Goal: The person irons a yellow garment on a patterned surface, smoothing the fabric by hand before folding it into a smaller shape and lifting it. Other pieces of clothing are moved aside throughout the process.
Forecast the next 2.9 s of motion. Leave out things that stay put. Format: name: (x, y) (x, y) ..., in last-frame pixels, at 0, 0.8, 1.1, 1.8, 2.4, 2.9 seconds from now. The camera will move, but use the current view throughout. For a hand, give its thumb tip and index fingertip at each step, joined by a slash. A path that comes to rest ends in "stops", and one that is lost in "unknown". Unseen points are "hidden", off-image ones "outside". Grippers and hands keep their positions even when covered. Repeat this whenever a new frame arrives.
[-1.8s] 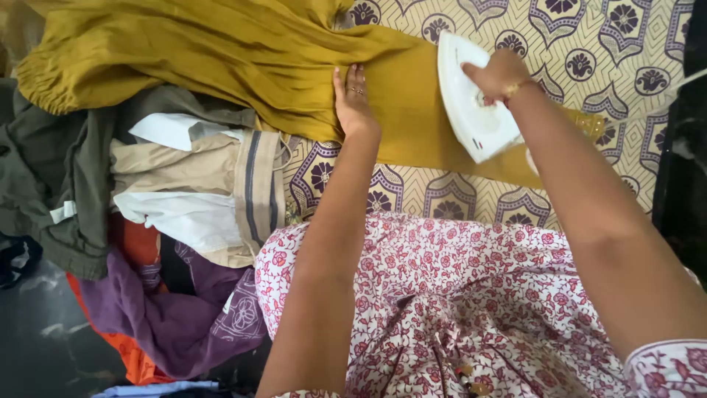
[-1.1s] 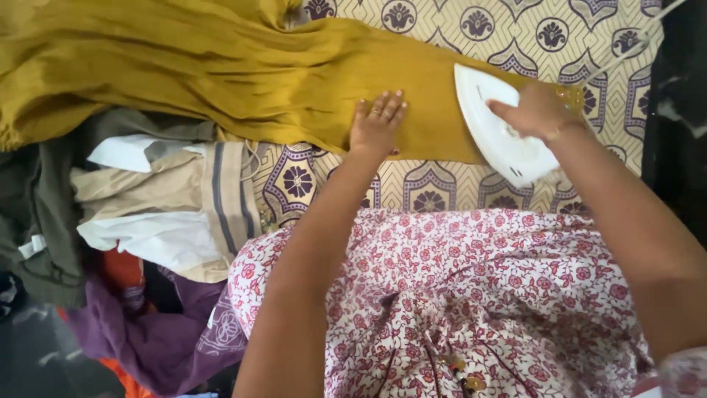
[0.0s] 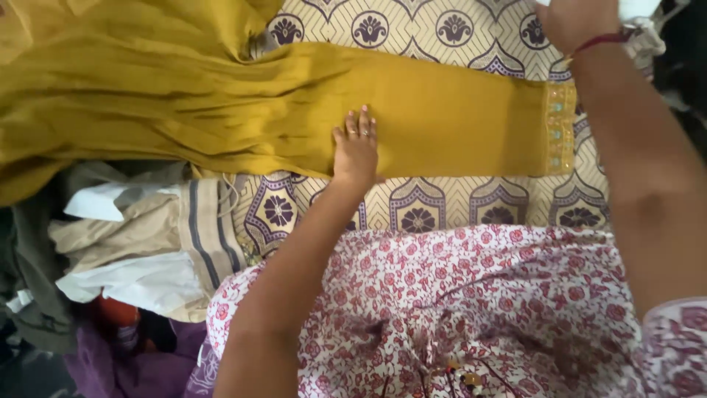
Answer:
mustard yellow trousers: (254, 111) (267, 122) (304, 129) (345, 117) (359, 131) (359, 151)
left hand: (382, 181)/(372, 117) (364, 164)/(364, 144) (349, 168)/(342, 158) (362, 200)/(354, 190) (372, 213)/(372, 211) (419, 217)/(422, 182)

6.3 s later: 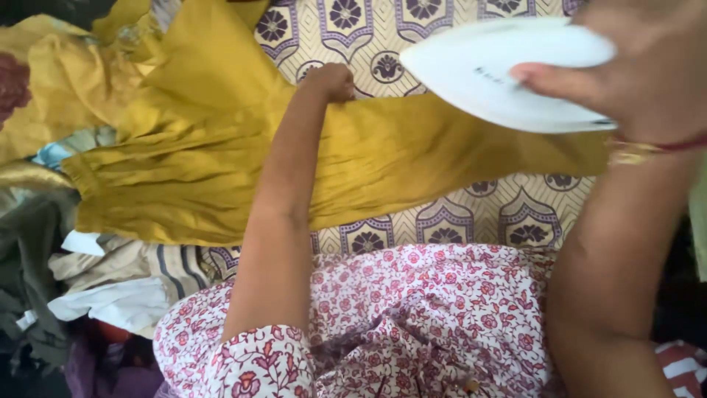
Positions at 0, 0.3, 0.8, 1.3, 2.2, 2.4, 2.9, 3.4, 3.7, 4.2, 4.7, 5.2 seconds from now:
white clothes iron: (530, 75) (511, 117) (472, 137) (510, 149) (478, 153) (482, 146) (357, 120) (495, 155) (469, 147) (397, 142) (426, 185) (404, 140)
mustard yellow trousers: (331, 155) (306, 147) (320, 155) (324, 152) (313, 157) (319, 151) (299, 147) (321, 160) (322, 160) (320, 155) (323, 149) (321, 145)
left hand: (353, 102)/(349, 92) (390, 117)/(380, 101) (406, 238)/(417, 227) (326, 235)/(326, 230) (271, 70)/(271, 72) (279, 64)/(285, 40) (325, 224)/(295, 156) (316, 231)/(288, 162) (353, 241)/(338, 207) (355, 248)/(351, 245) (321, 208)/(307, 193) (316, 215)/(306, 194)
right hand: (527, 75)/(576, 40) (481, 111)/(519, 84) (449, 155)/(470, 120) (487, 164)/(510, 141) (440, 155)/(478, 149) (446, 143)/(489, 139) (317, 118)/(351, 107) (461, 147)/(502, 149) (434, 145)/(477, 140) (361, 144)/(396, 128) (390, 204)/(416, 180) (373, 148)/(407, 129)

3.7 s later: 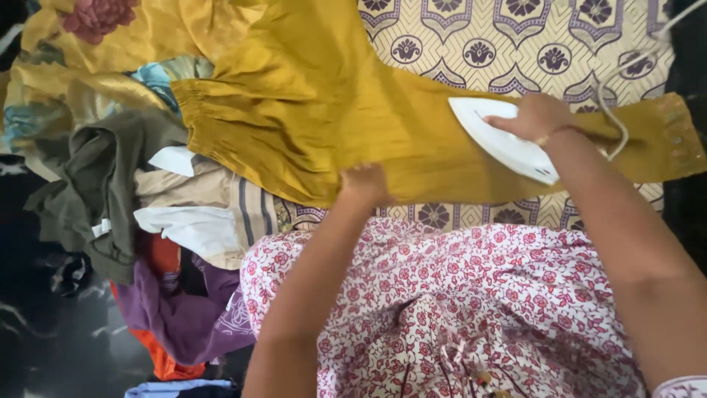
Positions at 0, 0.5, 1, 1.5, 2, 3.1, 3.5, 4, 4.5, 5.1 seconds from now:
white clothes iron: (508, 136) (443, 122) (462, 164) (447, 121) (540, 166) (496, 176) (405, 118) (477, 172) (434, 106) (478, 166)
mustard yellow trousers: (373, 124) (371, 120) (373, 115) (371, 112) (382, 108) (386, 113) (370, 85) (379, 110) (374, 119) (381, 114)
left hand: (392, 205)/(379, 173) (389, 214)/(384, 213) (362, 171)/(348, 157) (356, 178)/(347, 158) (364, 172)/(352, 161) (362, 123)/(360, 122) (334, 121)/(328, 115) (343, 116)/(344, 113) (352, 123)/(343, 110) (345, 122)/(337, 113)
right hand: (484, 123)/(523, 126) (418, 112)/(451, 103) (437, 173)/(461, 155) (427, 118)/(460, 106) (524, 188)/(535, 168) (477, 190)/(498, 174) (385, 122)/(416, 109) (458, 196)/(475, 180) (412, 104)/(444, 86) (462, 180)/(482, 158)

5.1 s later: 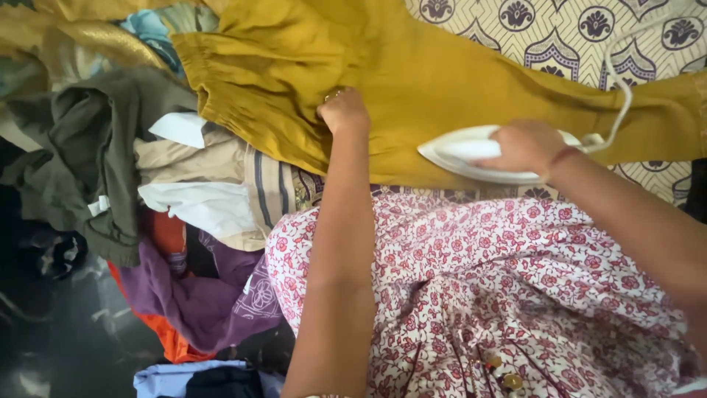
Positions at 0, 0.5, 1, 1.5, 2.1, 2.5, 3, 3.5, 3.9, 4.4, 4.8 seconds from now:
white clothes iron: (492, 154) (445, 163) (514, 175) (426, 148) (497, 131) (466, 83) (463, 129) (420, 111) (441, 143) (437, 80) (499, 129)
mustard yellow trousers: (403, 94) (407, 90) (389, 88) (409, 73) (416, 79) stops
left hand: (354, 106)/(346, 97) (356, 108)/(347, 103) (360, 112)/(349, 109) (351, 105)/(344, 105) (406, 142)/(397, 78) (399, 162)/(388, 96) (399, 189)/(383, 115) (388, 197)/(371, 125) (395, 184)/(364, 126) (397, 182)/(367, 121) (381, 163)/(360, 120)
right hand: (475, 167)/(495, 146) (426, 182)/(447, 167) (495, 198)/(503, 184) (405, 167)/(430, 154) (479, 134)/(503, 116) (446, 77)/(481, 66) (442, 118)/(469, 113) (396, 96)/(419, 86) (416, 129)/(439, 125) (421, 59)/(443, 54) (481, 107)/(506, 111)

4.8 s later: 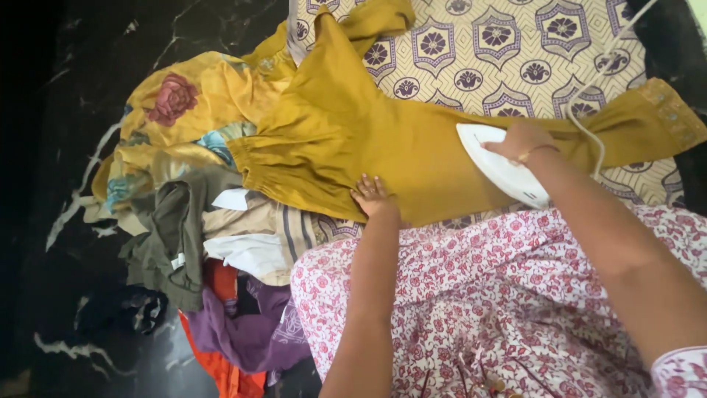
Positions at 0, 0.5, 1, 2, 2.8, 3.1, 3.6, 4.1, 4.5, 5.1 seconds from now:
white clothes iron: (504, 164) (447, 170) (454, 167) (507, 183) (460, 175) (509, 190) (413, 213) (474, 205) (429, 153) (485, 199)
mustard yellow trousers: (381, 149) (381, 149) (381, 149) (381, 149) (381, 149) (381, 149) (363, 151) (369, 151) (368, 142) (372, 160)
left hand: (399, 209)/(375, 174) (398, 224)/(365, 181) (396, 208)/(368, 182) (387, 203)/(360, 183) (384, 209)/(362, 183) (380, 210)/(361, 178) (343, 179)/(342, 155) (361, 173)/(356, 168) (367, 175)/(360, 171) (374, 192)/(365, 189)
right hand: (479, 147)/(508, 145) (420, 161)/(440, 152) (419, 158)/(440, 148) (484, 189)/(504, 175) (442, 185)/(462, 171) (496, 208)/(508, 190) (402, 228)/(426, 215) (473, 213)/(491, 197) (416, 155)/(447, 141) (471, 209)/(481, 190)

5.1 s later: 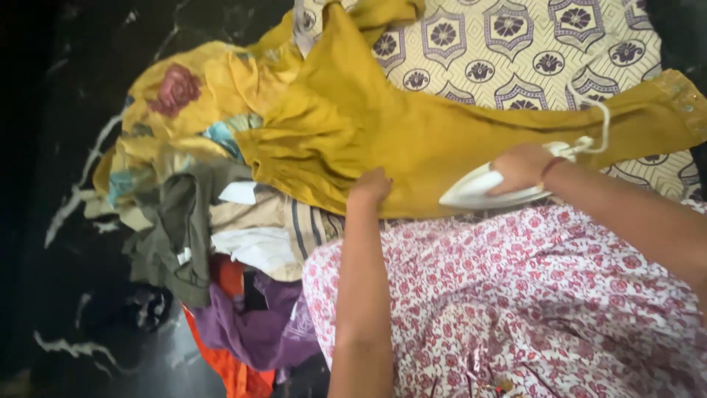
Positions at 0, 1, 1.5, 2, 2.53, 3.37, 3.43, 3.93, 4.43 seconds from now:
white clothes iron: (503, 181) (524, 31) stops
mustard yellow trousers: (387, 144) (384, 135) (381, 129) (327, 75) (370, 81) (400, 80) (399, 80) (398, 104) (405, 76)
left hand: (390, 177)/(381, 174) (401, 183)/(390, 170) (395, 189)/(385, 172) (374, 173)/(346, 150) (460, 158)/(461, 135) (349, 152)/(345, 145) (352, 160)/(345, 151) (415, 182)/(388, 163) (356, 117)/(329, 119)
right hand: (490, 192)/(501, 173) (569, 90)/(572, 79) (588, 80)/(592, 74) unknown

